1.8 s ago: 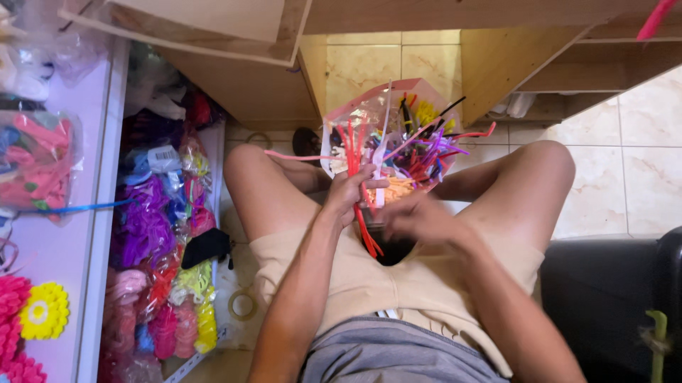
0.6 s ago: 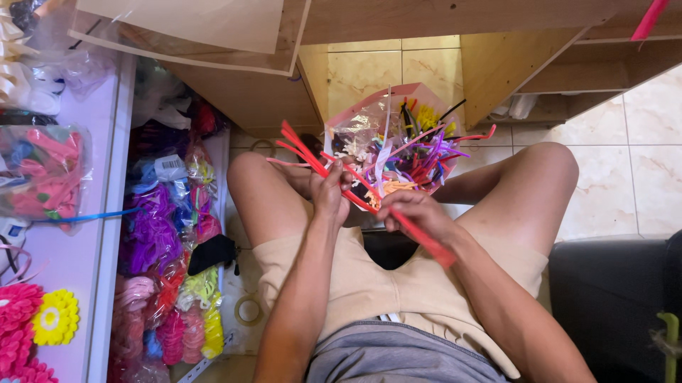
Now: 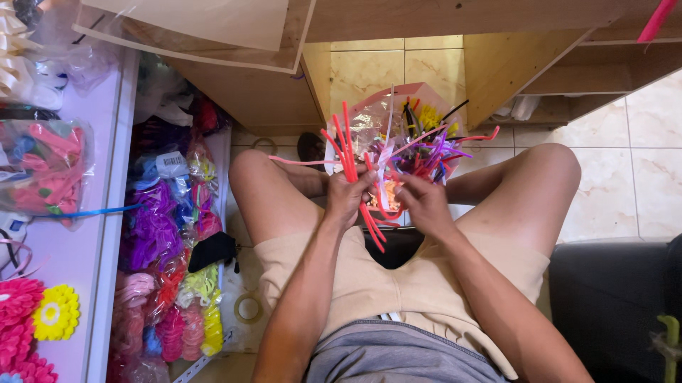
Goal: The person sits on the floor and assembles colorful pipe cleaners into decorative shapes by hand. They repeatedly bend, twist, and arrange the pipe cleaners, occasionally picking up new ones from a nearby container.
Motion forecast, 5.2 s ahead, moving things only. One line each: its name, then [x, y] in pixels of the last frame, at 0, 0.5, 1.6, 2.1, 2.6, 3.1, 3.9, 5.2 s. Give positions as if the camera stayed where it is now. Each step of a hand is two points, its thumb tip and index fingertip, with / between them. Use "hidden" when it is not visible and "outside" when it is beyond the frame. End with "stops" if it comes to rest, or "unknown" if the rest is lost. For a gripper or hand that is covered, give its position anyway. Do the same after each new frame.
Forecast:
bunch of red pipe cleaners: [355, 183] [357, 183] [353, 181] [354, 187] [362, 191] [348, 192] [369, 193] [361, 196]
left hand: [377, 173]/[375, 168] [379, 173]/[378, 170] [367, 166]/[369, 164] [349, 158]/[361, 160] [363, 165]/[369, 162] [344, 160]/[351, 158] [381, 175]/[380, 176] [365, 166]/[371, 161]
right hand: [393, 188]/[392, 174] [384, 200]/[378, 192] [382, 201]/[378, 198] [435, 162]/[439, 164] [371, 190]/[372, 187] [413, 179]/[403, 171] [382, 193]/[381, 179] [453, 153]/[446, 159]

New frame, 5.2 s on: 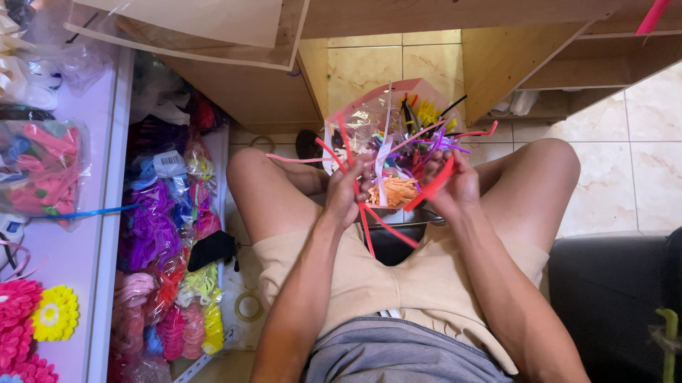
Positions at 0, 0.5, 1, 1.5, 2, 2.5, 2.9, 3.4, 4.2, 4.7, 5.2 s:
bunch of red pipe cleaners: [359, 194] [379, 192] [384, 200] [401, 188] [386, 187] [400, 207] [403, 208] [426, 193] [407, 210] [418, 194] [447, 179]
left hand: [363, 163]/[369, 158] [355, 160]/[360, 160] [336, 157]/[341, 153] [364, 162]/[367, 160] [377, 171]/[377, 171] [360, 159]/[362, 158] [357, 158]/[359, 156] [366, 164]/[369, 159] [310, 162]/[322, 156] [343, 164]/[318, 156] [351, 167]/[323, 172]
right hand: [452, 149]/[445, 156] [375, 193]/[376, 187] [380, 198]/[377, 191] [398, 173]/[398, 168] [379, 190]/[382, 189] [391, 181]/[384, 191] [386, 191]/[383, 192] [445, 151]/[435, 158] [400, 164]/[392, 165] [414, 160]/[408, 161] [464, 151]/[463, 153]

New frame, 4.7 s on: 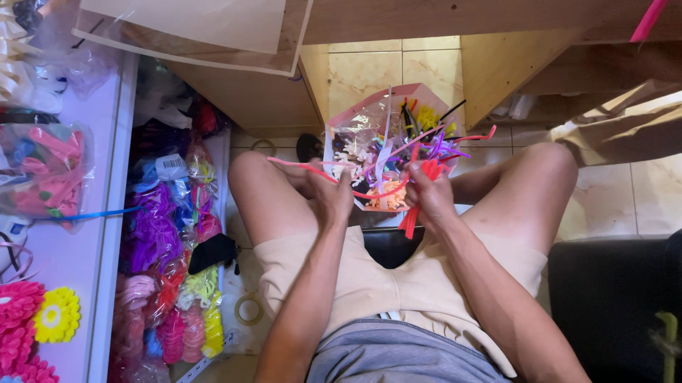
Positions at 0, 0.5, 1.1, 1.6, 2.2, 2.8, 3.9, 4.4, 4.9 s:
bunch of red pipe cleaners: [418, 197] [446, 182] [408, 185] [395, 187] [360, 167] [369, 185] [378, 198] stops
long red pipe cleaner: hidden hidden hidden hidden [441, 186] [396, 211] [405, 214] stops
left hand: [343, 167]/[318, 159] [351, 170]/[323, 174] [406, 198]/[397, 185] [397, 196]/[393, 190] [363, 171]/[375, 170] [368, 170]/[369, 168] [374, 181]/[366, 165] [376, 182]/[370, 159] [379, 179]/[376, 161]
right hand: [413, 163]/[407, 164] [463, 154]/[462, 157] [408, 164]/[408, 164] [395, 166]/[398, 165] [492, 137]/[484, 139] [365, 170]/[369, 167] [384, 176]/[382, 176] [378, 183]/[380, 175] [378, 175]/[382, 168]

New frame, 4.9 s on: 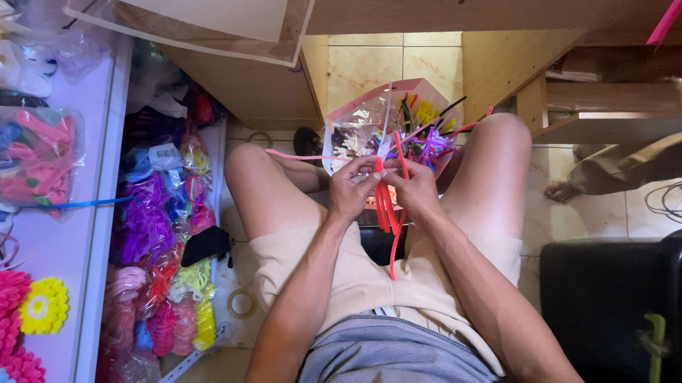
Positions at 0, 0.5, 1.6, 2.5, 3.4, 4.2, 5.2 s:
bunch of red pipe cleaners: [383, 195] [385, 195] [381, 202] [382, 200] [383, 203] [370, 208] [357, 212]
long red pipe cleaner: [404, 207] [403, 205] [403, 205] [405, 204] [405, 205] [406, 206] [393, 217]
left hand: [380, 175]/[377, 156] [378, 176]/[377, 161] [370, 174]/[370, 161] [377, 176]/[374, 158] [373, 177]/[371, 165] [364, 167]/[369, 161] [371, 170]/[375, 163]
right hand: [379, 171]/[382, 163] [380, 175]/[379, 170] [373, 182]/[373, 176] [377, 175]/[379, 170] [380, 184]/[377, 176] [373, 183]/[373, 176] [363, 194]/[370, 186]

